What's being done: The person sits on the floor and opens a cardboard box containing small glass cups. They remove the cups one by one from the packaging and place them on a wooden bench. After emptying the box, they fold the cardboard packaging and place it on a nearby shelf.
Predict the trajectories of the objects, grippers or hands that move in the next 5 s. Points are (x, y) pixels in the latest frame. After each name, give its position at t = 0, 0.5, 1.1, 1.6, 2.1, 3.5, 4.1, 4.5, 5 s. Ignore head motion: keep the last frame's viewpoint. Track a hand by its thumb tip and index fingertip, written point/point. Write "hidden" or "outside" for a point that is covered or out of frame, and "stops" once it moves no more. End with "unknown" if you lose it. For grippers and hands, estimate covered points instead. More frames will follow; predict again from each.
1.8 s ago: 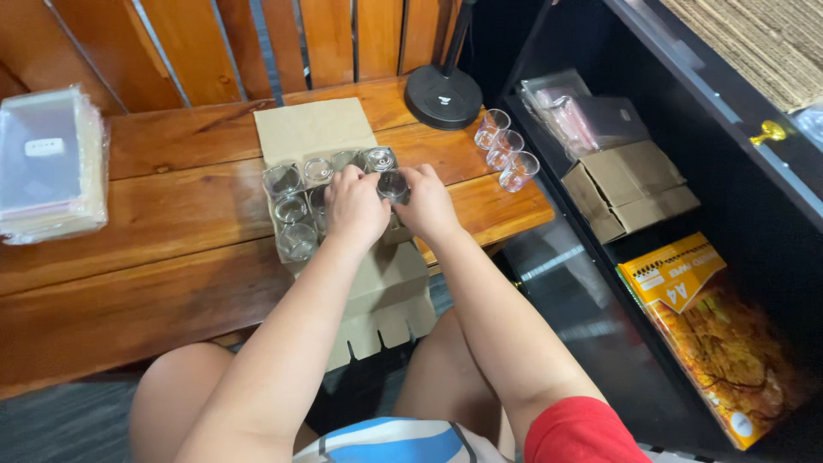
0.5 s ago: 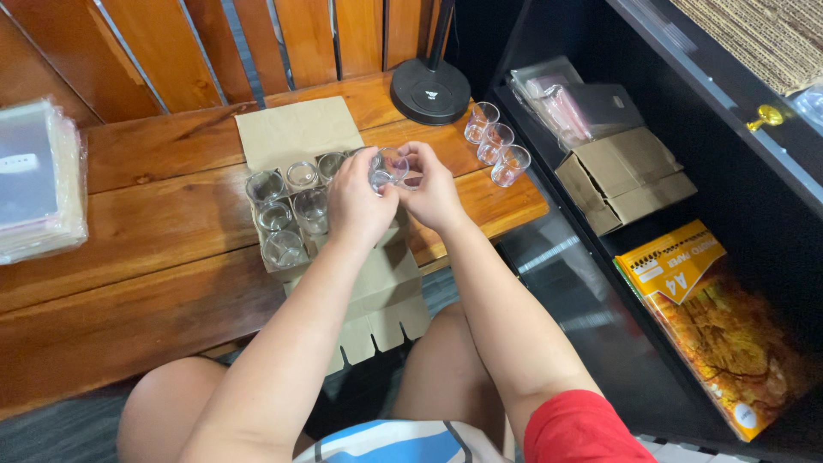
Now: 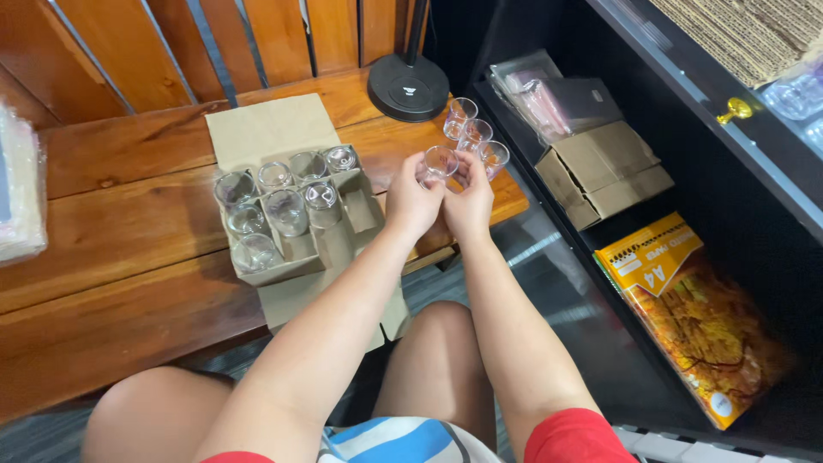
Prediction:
clear shot glass: (437, 165) (443, 178) (432, 137) (431, 121) stops
clear shot glass: (321, 202) (321, 202) (321, 202) (321, 202) (321, 202) (323, 195) (350, 163) (395, 154) (428, 168)
left hand: (438, 184)/(423, 155) (448, 193)/(434, 173) (444, 154)/(427, 139) (442, 136)/(425, 123) (441, 143)/(422, 130) (315, 216)/(311, 198) (338, 178)/(318, 154) (397, 164)/(364, 142) (431, 184)/(416, 151)
right hand: (433, 180)/(458, 149) (441, 194)/(465, 169) (437, 155)/(454, 138) (428, 143)/(450, 127) (434, 154)/(425, 148) (321, 214)/(331, 184) (348, 173)/(371, 142) (396, 179)/(419, 156) (420, 192)/(441, 162)

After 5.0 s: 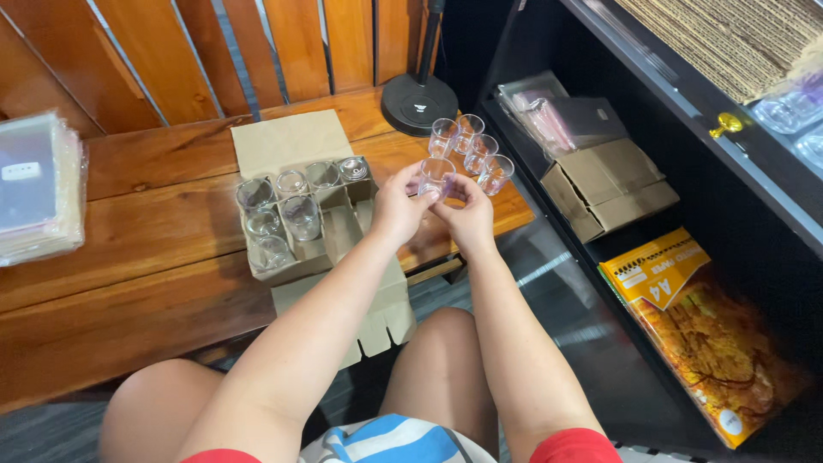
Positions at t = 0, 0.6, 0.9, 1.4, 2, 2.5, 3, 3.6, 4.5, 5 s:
clear shot glass: (433, 179) (447, 174) (447, 165) (454, 160) stops
clear shot glass: (301, 216) (301, 216) (301, 216) (301, 216) (301, 216) (301, 216) (297, 212) (297, 211) (425, 172) (472, 176)
left hand: (437, 195)/(423, 163) (449, 187)/(441, 170) (454, 177)/(443, 169) (462, 171)/(446, 167) (460, 190)/(448, 191) (362, 204)/(361, 186) (290, 225)/(283, 205) (282, 225)/(281, 205) (407, 189)/(412, 165) (452, 189)/(457, 171)
right hand: (425, 201)/(446, 174) (446, 187)/(461, 173) (443, 181)/(462, 167) (439, 183)/(469, 166) (450, 187)/(456, 179) (364, 203)/(357, 183) (304, 234)/(309, 203) (292, 230)/(308, 204) (410, 190)/(443, 158) (458, 194)/(489, 182)

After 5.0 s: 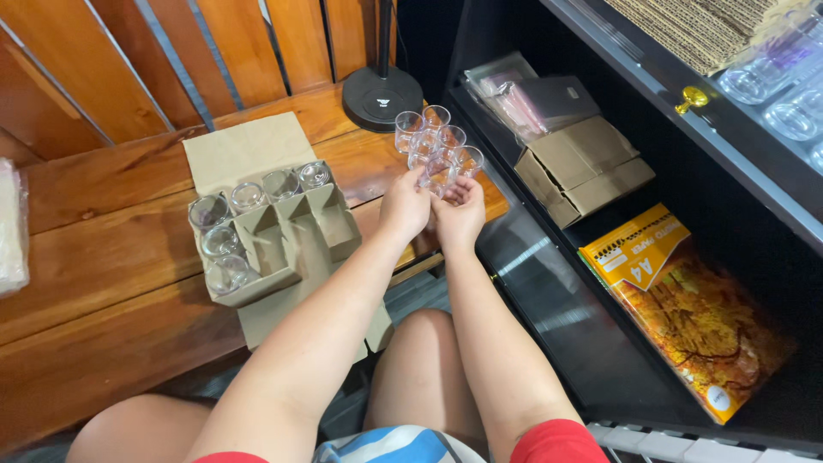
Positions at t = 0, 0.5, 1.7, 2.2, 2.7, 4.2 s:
clear shot glass: (230, 275) (230, 275) (230, 275) (230, 275) hidden (222, 258)
left hand: (421, 189)/(424, 168) (422, 190)/(422, 174) (421, 207)/(425, 182) (392, 199)/(398, 182) (224, 256)/(227, 244) (215, 273)/(201, 242)
right hand: (427, 194)/(459, 177) (428, 190)/(455, 179) (441, 199)/(446, 196) (400, 186)/(399, 181) (240, 252)/(225, 239) (240, 276)/(229, 237)

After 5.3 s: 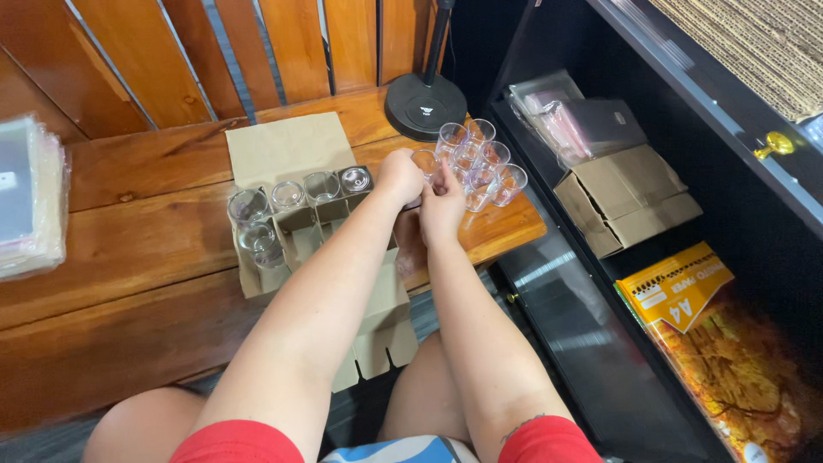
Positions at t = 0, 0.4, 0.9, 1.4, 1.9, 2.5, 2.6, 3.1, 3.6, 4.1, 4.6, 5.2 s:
clear shot glass: (423, 166) (422, 158) (422, 150) stops
clear shot glass: (259, 240) (259, 240) (259, 240) (259, 240) (259, 240) (248, 247) (250, 248) (241, 248) (245, 253) (281, 193) (369, 171) (422, 177)
left hand: (419, 176)/(413, 158) (422, 165)/(418, 163) (421, 159)/(415, 163) (422, 158)/(416, 161) (410, 173)/(399, 166) (231, 266)/(228, 249) (234, 269)/(226, 248) (241, 266)/(232, 241) (246, 266)/(236, 244) (275, 202)/(246, 198) (391, 192)/(352, 157) (432, 201)/(412, 164)
right hand: (419, 178)/(445, 159) (417, 186)/(433, 172) (402, 191)/(430, 162) (400, 191)/(428, 162) (408, 189)/(412, 182) (258, 258)/(253, 233) (253, 267)/(245, 237) (248, 264)/(242, 238) (251, 258)/(245, 243) (276, 218)/(301, 171) (369, 200)/(397, 179) (425, 202)/(437, 188)

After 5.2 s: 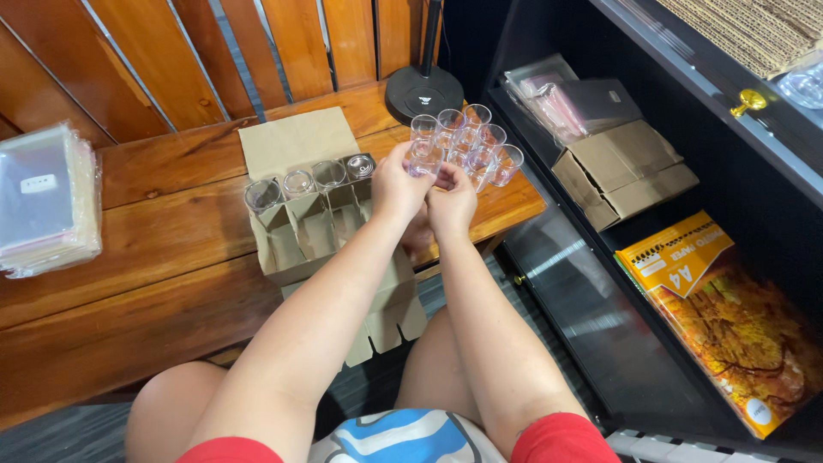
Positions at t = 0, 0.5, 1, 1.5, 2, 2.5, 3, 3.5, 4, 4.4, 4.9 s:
clear shot glass: (297, 184) (297, 184) (297, 184) (297, 184) (297, 184) (297, 184) (295, 183) (293, 182) (289, 180) (284, 157) (350, 148)
left hand: (433, 178)/(413, 144) (444, 167)/(420, 144) (444, 167)/(419, 153) (443, 165)/(420, 150) (449, 171)/(423, 156) (425, 188)/(406, 170) (287, 181)/(289, 167) (280, 194)/(279, 185) (276, 197)/(280, 185) (278, 184)/(270, 174) (344, 152)/(335, 151)
right hand: (427, 179)/(438, 166) (431, 175)/(445, 160) (430, 176)/(450, 161) (425, 181)/(450, 161) (428, 180)/(444, 165) (412, 178)/(416, 175) (294, 179)/(291, 171) (289, 192)/(305, 177) (283, 197)/(304, 178) (273, 169)/(287, 146) (355, 164)/(372, 143)

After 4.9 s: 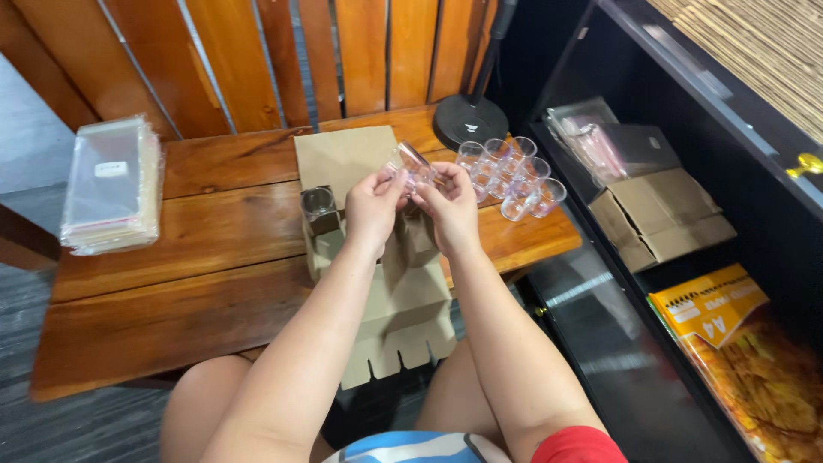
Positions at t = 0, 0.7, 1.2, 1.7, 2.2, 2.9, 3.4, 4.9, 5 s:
clear shot glass: (411, 168) (481, 188) (490, 200) (493, 198) (492, 199) (488, 205) stops
clear shot glass: (316, 202) (316, 202) (316, 202) (316, 202) (316, 202) (316, 202) (311, 201) (306, 187) (309, 182)
left hand: (407, 172)/(395, 170) (477, 207)/(466, 187) (491, 225)/(484, 207) (493, 215)/(477, 196) (499, 219)/(480, 205) (438, 203)/(438, 201) (297, 208)/(291, 191) (304, 209)/(291, 179) (310, 203)/(292, 170)
right hand: (417, 184)/(433, 166) (473, 218)/(495, 195) (483, 216)/(503, 208) (487, 213)/(504, 207) (495, 214)/(508, 213) (436, 200)/(435, 190) (329, 203)/(321, 185) (310, 206)/(315, 171) (318, 201)/(319, 166)

